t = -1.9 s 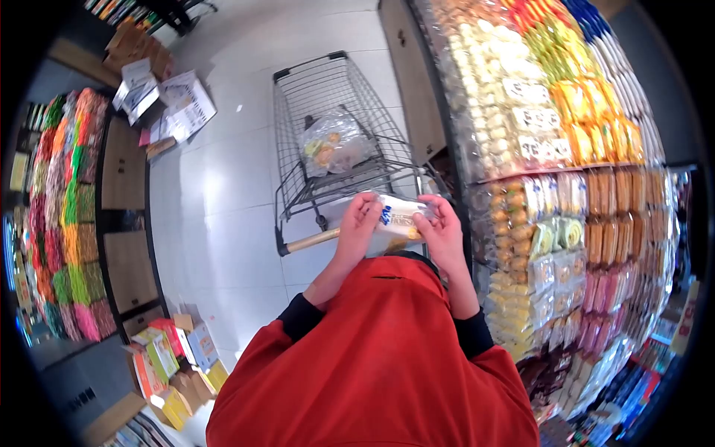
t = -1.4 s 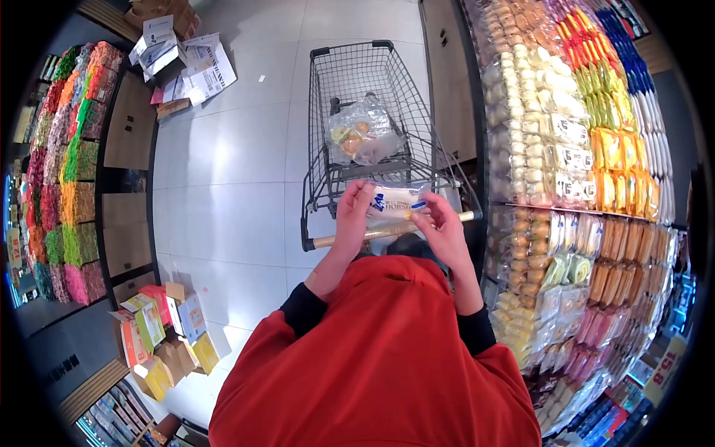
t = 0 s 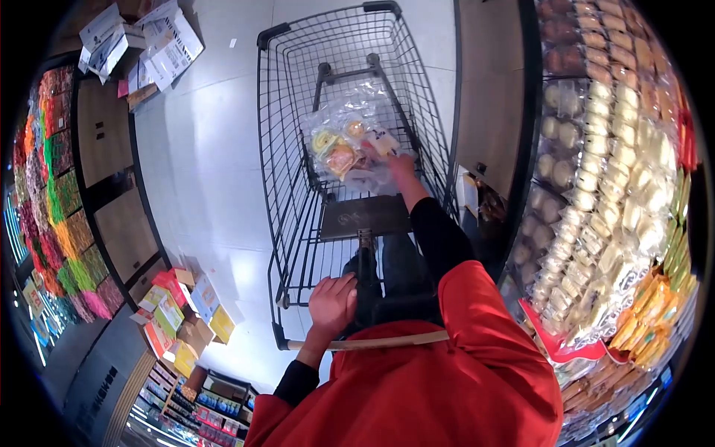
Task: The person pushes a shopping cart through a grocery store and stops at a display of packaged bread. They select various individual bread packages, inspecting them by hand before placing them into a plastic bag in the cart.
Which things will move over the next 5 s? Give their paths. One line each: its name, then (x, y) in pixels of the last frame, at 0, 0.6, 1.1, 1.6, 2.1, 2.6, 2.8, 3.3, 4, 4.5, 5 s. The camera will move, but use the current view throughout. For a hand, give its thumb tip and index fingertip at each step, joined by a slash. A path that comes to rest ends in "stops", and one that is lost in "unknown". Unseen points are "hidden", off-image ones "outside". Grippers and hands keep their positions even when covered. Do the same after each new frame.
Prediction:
wire shopping cart: (352, 168) (353, 147) (364, 136) (385, 152) (410, 197) (420, 209) (425, 218) (433, 222) (442, 247) (441, 247) outside
white cake packet with black lettering: hidden hidden hidden hidden hidden hidden hidden hidden hidden (597, 358) (575, 403)
left hand: (354, 290)/(355, 282) (349, 256)/(346, 255) (352, 232)/(348, 228) (367, 262)/(375, 250) (424, 322)/(435, 310) (435, 330)/(449, 319) (435, 336)/(450, 325) (429, 335)/(443, 321) (435, 338)/(451, 327) (430, 337)/(445, 324) (524, 431)/(569, 410)
right hand: (389, 157)/(392, 157) (471, 265)/(456, 251) (587, 357)/(603, 359) (588, 340)/(614, 342) (594, 332)/(619, 333) (609, 300)/(632, 302) (609, 300)/(633, 303) (578, 347)/(607, 350) (586, 336)/(608, 340) (593, 359)/(609, 357) (557, 411)/(585, 429)

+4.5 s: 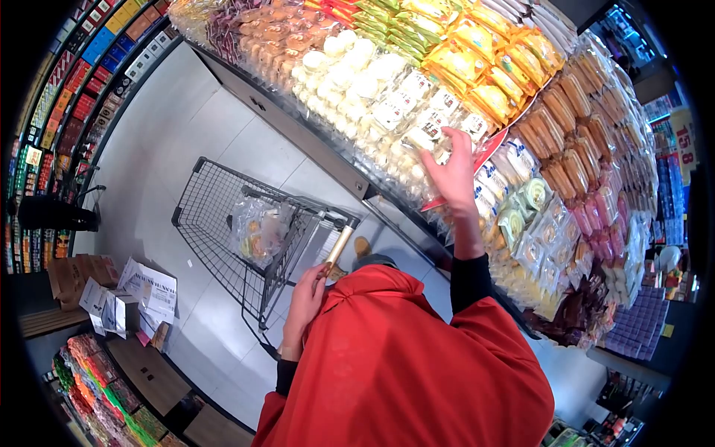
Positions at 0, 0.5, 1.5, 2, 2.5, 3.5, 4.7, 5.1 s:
wire shopping cart: (255, 235) (228, 247) (219, 230) (227, 224) (231, 198) (207, 167) (187, 169) (189, 165)
clear plastic bag: (259, 229) (259, 229) (259, 229) (259, 229) (262, 219) (218, 187) stops
white cake packet with black lettering: (449, 145) (350, 188) (235, 258) (238, 237) (240, 222) hidden hidden hidden
left hand: (323, 279)/(324, 265) (313, 239)/(293, 200) (233, 260)/(234, 264) (235, 233)/(237, 239) (237, 223)/(235, 229) (235, 211)/(223, 203) (213, 205)/(209, 199) (223, 181)/(216, 167)
right hand: (426, 152)/(445, 130) (363, 207)/(368, 174) (330, 253)/(324, 240) (341, 275)/(339, 260) (326, 263)/(327, 248) (262, 190)/(268, 174) (354, 96)/(369, 61) (342, 87)/(364, 49)

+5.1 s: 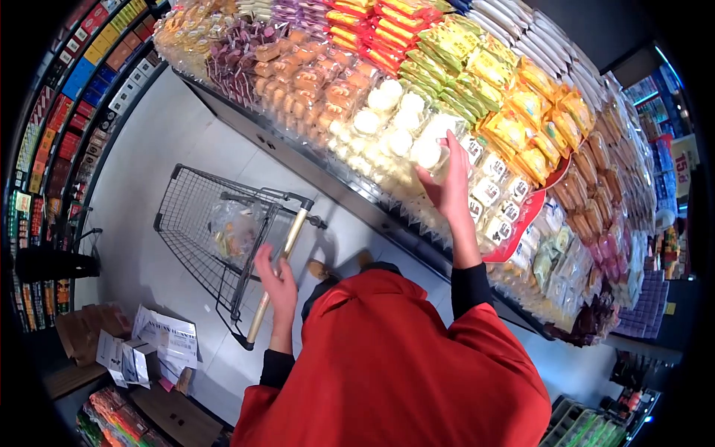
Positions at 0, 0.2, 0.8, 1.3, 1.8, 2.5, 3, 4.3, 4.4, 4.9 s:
wire shopping cart: (229, 237) (229, 237) (229, 237) (229, 237) (185, 234) (203, 215) (205, 199) (201, 209) (198, 209) (195, 213)
round white bun packet: (427, 152) (390, 185) (340, 221) (328, 223) (224, 222) (225, 212) (197, 197) stops
orange-brown bread packet: hidden hidden hidden hidden hidden hidden hidden (330, 75) (326, 75) (261, 94)
left hand: (283, 262)/(273, 247) (337, 238)/(319, 209) (333, 232)/(318, 218) (328, 239)/(312, 220) (220, 229)/(220, 227) (226, 215)/(222, 222) (210, 217)/(205, 217) (240, 214)/(249, 221) (241, 214)/(247, 218) (231, 187)/(239, 179)
right hand: (420, 170)/(449, 133) (385, 201)/(403, 152) (355, 220)/(347, 195) (343, 230)/(331, 207) (275, 230)/(266, 216) (281, 242)/(291, 237) (277, 238)/(281, 231) (308, 92)/(319, 64) (312, 89)/(321, 65) (276, 107)/(273, 82)

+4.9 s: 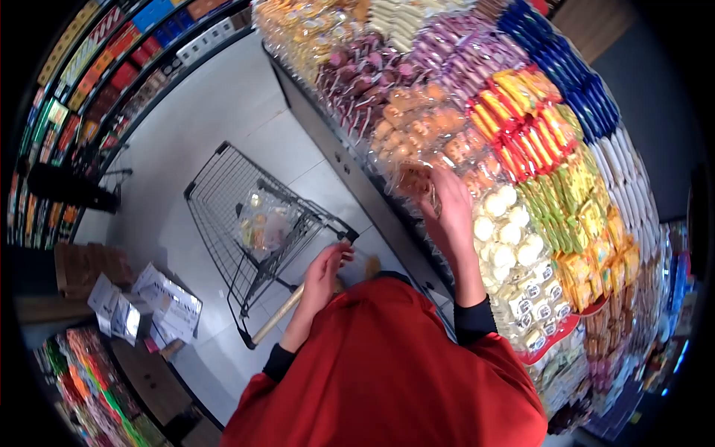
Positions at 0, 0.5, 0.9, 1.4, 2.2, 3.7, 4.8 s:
wire shopping cart: (259, 229) (259, 229) (259, 229) (237, 213) (234, 197) (238, 202) (225, 195)
orange-brown bread packet: (416, 181) (327, 240) (286, 240) (247, 219) (248, 169) stops
left hand: (335, 254)/(343, 244) (328, 251)/(320, 233) (286, 253)/(275, 242) (251, 224)/(250, 229) (269, 204)/(262, 204) (282, 217)/(278, 217) (286, 242)/(286, 240)
right hand: (422, 198)/(430, 170) (352, 250)/(335, 232) (328, 257)/(316, 240) (329, 269)/(327, 257) (314, 267)/(309, 258) (252, 221)/(260, 221) (333, 56)/(347, 41)

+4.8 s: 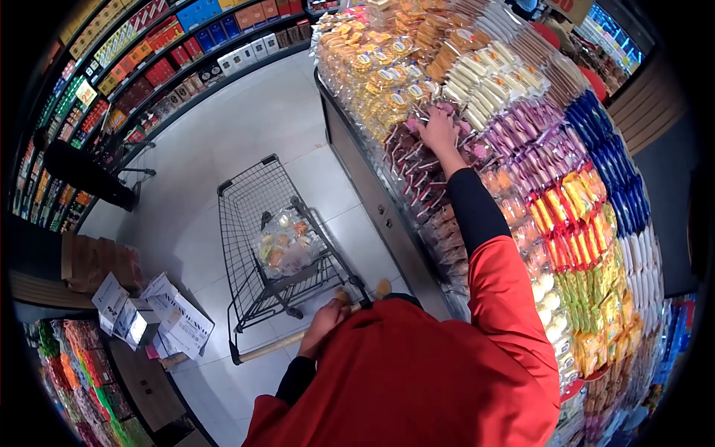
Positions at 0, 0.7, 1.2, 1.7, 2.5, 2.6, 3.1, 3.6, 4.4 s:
wire shopping cart: (279, 246) (282, 241) (285, 233) (291, 222) (260, 216) (260, 216) (267, 186) (277, 183) (279, 164)
dark pastry packet with pink label: (430, 117) (390, 120) (360, 182) (360, 190) (282, 231) (281, 233) (289, 178) (275, 178) (261, 118)
left hand: (346, 309)/(343, 304) (342, 302)/(334, 310) (355, 286)/(349, 291) (357, 270)/(351, 271) (303, 243)/(292, 227) (304, 246)/(291, 229) (303, 251)/(292, 238) (318, 260)/(316, 247) (292, 222)/(292, 221)
right hand: (418, 124)/(433, 110) (409, 122)/(410, 116) (381, 180)/(376, 173) (382, 186)/(378, 178) (312, 242)/(312, 220) (310, 246)/(308, 223) (301, 191)/(308, 187) (281, 190)/(286, 186) (299, 151)/(298, 152)

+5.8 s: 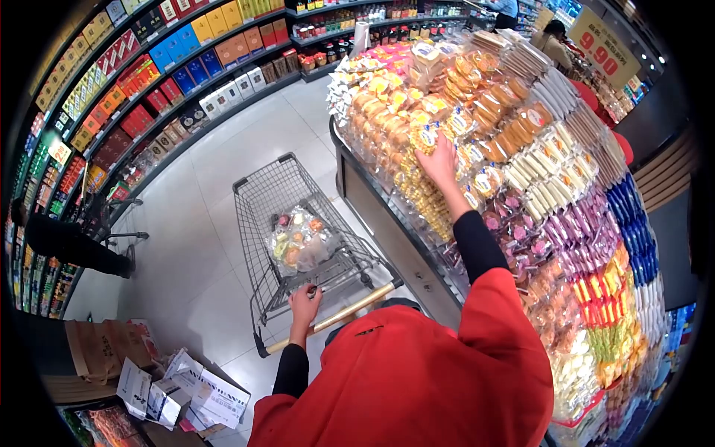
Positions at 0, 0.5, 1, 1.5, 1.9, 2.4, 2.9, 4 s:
wire shopping cart: (302, 246) (296, 241) (296, 241) (296, 241) (296, 241) (286, 236) (287, 229) (276, 201)
yellow waffle packet: (427, 136) (365, 202) (353, 242) (359, 249) (343, 253) (307, 218) (314, 241) hidden
left hand: (321, 291)/(313, 287) (335, 249)/(326, 227) (324, 252)/(331, 244) (334, 255)/(336, 248) (323, 262)/(323, 257) (319, 306)/(316, 292) (314, 301)/(315, 292) (286, 243)/(285, 230)
right hand: (418, 153)/(440, 132) (369, 226)/(384, 180) (377, 239)/(377, 216) (378, 236)/(372, 231) (356, 253)/(351, 240) (311, 216)/(313, 211) (313, 242)/(319, 239) (343, 139)/(343, 138)

